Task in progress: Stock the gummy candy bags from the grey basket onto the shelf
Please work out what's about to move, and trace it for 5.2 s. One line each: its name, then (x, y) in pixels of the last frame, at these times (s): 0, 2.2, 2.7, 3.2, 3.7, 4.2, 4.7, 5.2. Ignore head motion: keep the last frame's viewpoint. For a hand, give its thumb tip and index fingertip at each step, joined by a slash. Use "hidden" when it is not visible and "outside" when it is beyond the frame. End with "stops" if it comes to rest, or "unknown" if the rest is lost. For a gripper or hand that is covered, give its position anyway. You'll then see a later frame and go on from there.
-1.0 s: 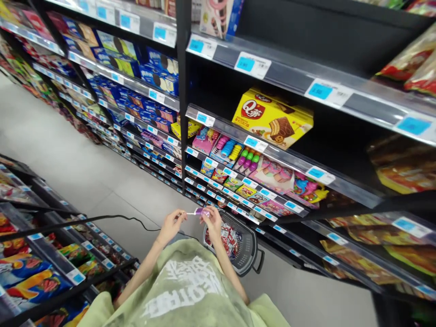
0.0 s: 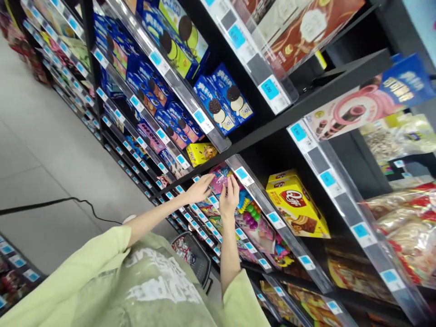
left hand: (211, 190)/(215, 177) (213, 187)/(223, 175) (213, 187)/(222, 177) (210, 189)/(220, 182) (200, 224)/(207, 224) (172, 262)/(170, 257) (178, 284)/(176, 277) unknown

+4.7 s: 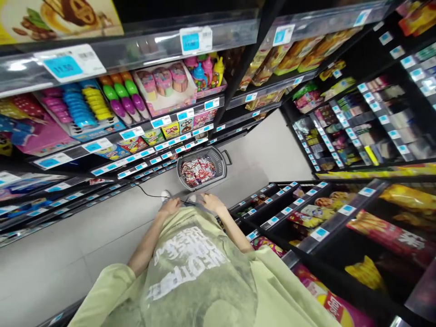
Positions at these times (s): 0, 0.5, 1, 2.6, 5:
right hand: (200, 200)/(200, 195) (210, 207)/(211, 203) (208, 193)/(209, 191) (200, 204)/(209, 201) unknown

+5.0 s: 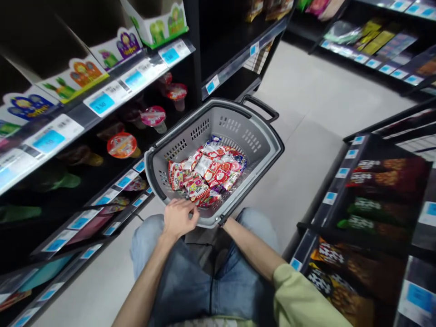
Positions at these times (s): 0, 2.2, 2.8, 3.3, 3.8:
grey shopping basket: (213, 163) (187, 197) stops
red and white gummy candy bag: hidden (213, 173) (192, 168) (194, 160) (215, 150)
left hand: (195, 208)/(192, 215) (204, 158)/(206, 156) (172, 152)/(178, 152) (184, 153)/(188, 148) (208, 158)/(207, 151)

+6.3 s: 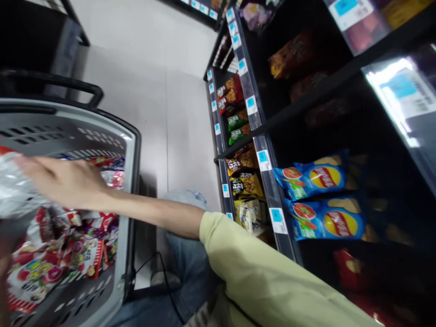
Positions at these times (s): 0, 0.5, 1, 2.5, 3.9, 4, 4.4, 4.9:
red and white gummy candy bag: (15, 184) (5, 183) outside outside outside outside outside outside

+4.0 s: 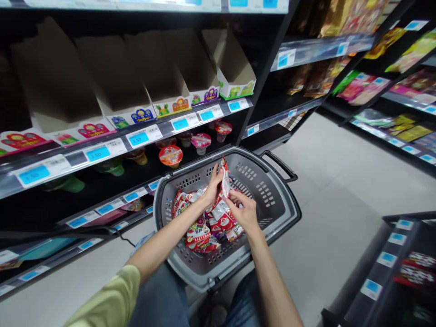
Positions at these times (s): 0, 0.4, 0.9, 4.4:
right hand: (226, 198)/(226, 195) (223, 201)/(219, 190) (228, 199)/(224, 192) (229, 207)/(227, 203)

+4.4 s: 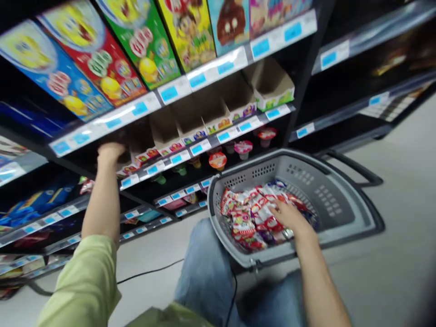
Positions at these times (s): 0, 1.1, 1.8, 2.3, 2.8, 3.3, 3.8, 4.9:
red and white gummy candy bag: hidden (270, 212) (277, 190) (290, 190) (286, 190) (284, 188) (284, 188) (283, 183)
left hand: (123, 145)/(122, 145) (263, 222)/(263, 218) (275, 175)/(273, 180) (280, 182)/(285, 189) (279, 179)/(286, 183) (277, 176)/(285, 183) (277, 175)/(284, 184) (283, 183)/(287, 185)
right hand: (270, 207)/(270, 204) (273, 214)/(276, 215) (274, 193)/(298, 179) (300, 185)/(319, 179) (294, 186)/(299, 185) (294, 186)/(289, 193) (294, 186)/(290, 197) (295, 187)/(298, 185)

